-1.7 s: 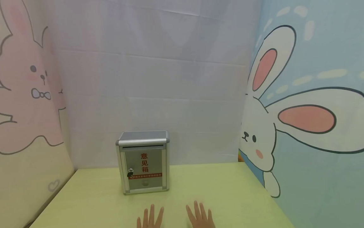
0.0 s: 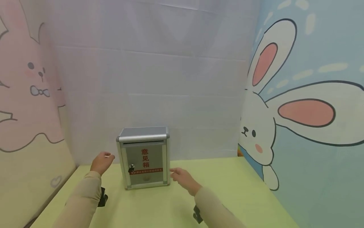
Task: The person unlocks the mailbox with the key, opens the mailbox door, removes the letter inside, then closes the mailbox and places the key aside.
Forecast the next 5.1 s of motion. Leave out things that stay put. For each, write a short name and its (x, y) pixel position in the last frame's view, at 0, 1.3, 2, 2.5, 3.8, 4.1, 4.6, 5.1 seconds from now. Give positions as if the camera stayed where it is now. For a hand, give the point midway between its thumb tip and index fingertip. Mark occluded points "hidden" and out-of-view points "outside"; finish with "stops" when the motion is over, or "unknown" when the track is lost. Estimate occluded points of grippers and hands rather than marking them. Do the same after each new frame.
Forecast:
silver metal mailbox: (144, 159) (143, 159) (144, 160) (148, 162) (170, 177) (177, 180) (179, 181) (180, 180)
left hand: (111, 155) (118, 151) (117, 153) (120, 156) (139, 170) (146, 175) (148, 177) (149, 183)
right hand: (170, 173) (167, 149) (167, 152) (172, 154) (198, 169) (207, 171) (209, 172) (195, 183)

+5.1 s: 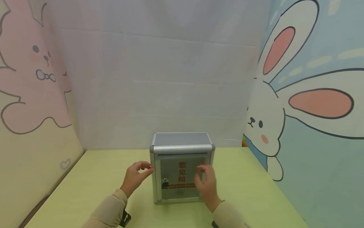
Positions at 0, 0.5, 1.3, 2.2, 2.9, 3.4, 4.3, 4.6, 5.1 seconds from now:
small black-headed keys: (165, 184) (162, 184) (163, 182) (164, 181) (165, 181) (165, 182) (166, 186) (167, 187) (168, 191)
left hand: (152, 169) (152, 176) stops
right hand: (197, 171) (164, 189) (163, 188) (166, 191) (163, 190) (164, 191) (164, 194) (165, 196) (167, 199)

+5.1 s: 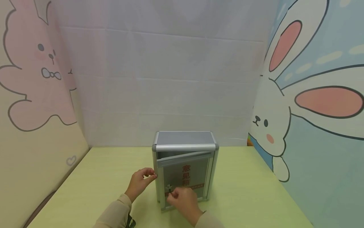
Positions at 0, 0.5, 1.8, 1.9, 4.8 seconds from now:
small black-headed keys: (170, 191) (171, 193) (175, 200) stops
right hand: (169, 198) (171, 201) (176, 208) stops

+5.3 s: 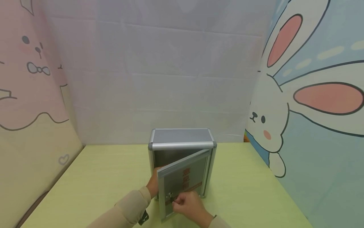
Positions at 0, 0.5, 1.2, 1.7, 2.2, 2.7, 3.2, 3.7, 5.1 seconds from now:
yellow envelope: hidden (171, 162) (162, 166) (154, 186) (152, 189) (150, 191) (144, 194) (137, 196) (131, 205)

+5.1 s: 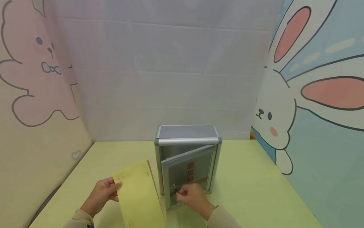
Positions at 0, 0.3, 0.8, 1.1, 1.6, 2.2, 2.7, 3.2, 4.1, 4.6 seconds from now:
left hand: (119, 186) (123, 186) (124, 185) (124, 187) (124, 190) (126, 193) (125, 194) (126, 196) stops

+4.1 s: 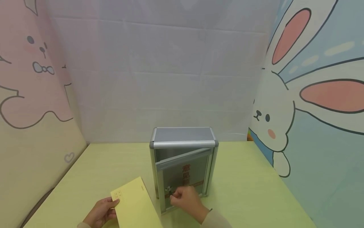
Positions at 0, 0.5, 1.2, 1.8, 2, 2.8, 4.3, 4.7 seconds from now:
yellow envelope: (136, 208) (137, 208) (138, 210) (135, 212) (135, 213) (137, 215) (141, 217) (141, 217)
left hand: (121, 201) (120, 202) (121, 205) (118, 208) (118, 208) (119, 210) (119, 191) (135, 172)

